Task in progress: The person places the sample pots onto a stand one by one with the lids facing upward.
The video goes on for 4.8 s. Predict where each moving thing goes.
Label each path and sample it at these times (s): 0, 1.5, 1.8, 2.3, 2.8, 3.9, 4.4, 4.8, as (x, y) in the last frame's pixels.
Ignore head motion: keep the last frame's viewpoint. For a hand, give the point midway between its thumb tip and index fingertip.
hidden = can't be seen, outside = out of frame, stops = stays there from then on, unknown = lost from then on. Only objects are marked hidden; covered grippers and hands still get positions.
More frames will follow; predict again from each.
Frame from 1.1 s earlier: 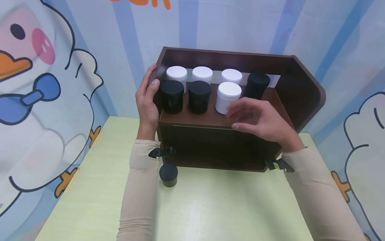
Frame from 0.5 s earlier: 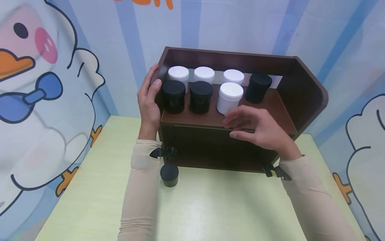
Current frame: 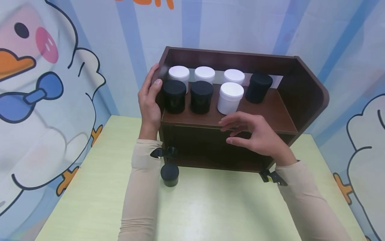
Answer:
right hand: (221, 131) (203, 149) (200, 150) (196, 152) (191, 152) (176, 160) (174, 164) (172, 167)

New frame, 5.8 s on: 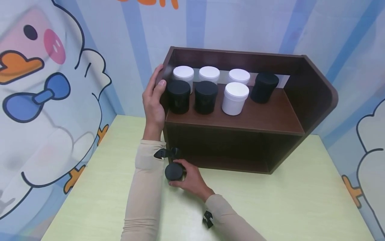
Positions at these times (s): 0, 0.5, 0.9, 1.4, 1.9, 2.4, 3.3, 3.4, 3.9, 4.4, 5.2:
black sample pot with lid: (174, 173) (175, 173) (174, 173) (177, 174) (182, 184) (186, 182) (195, 169) (196, 167) (208, 155) (225, 143) (255, 118)
right hand: (172, 169) (172, 169) (173, 168) (175, 170) (180, 181) (184, 179) (191, 163) (192, 162) (203, 151) (219, 138) (249, 113)

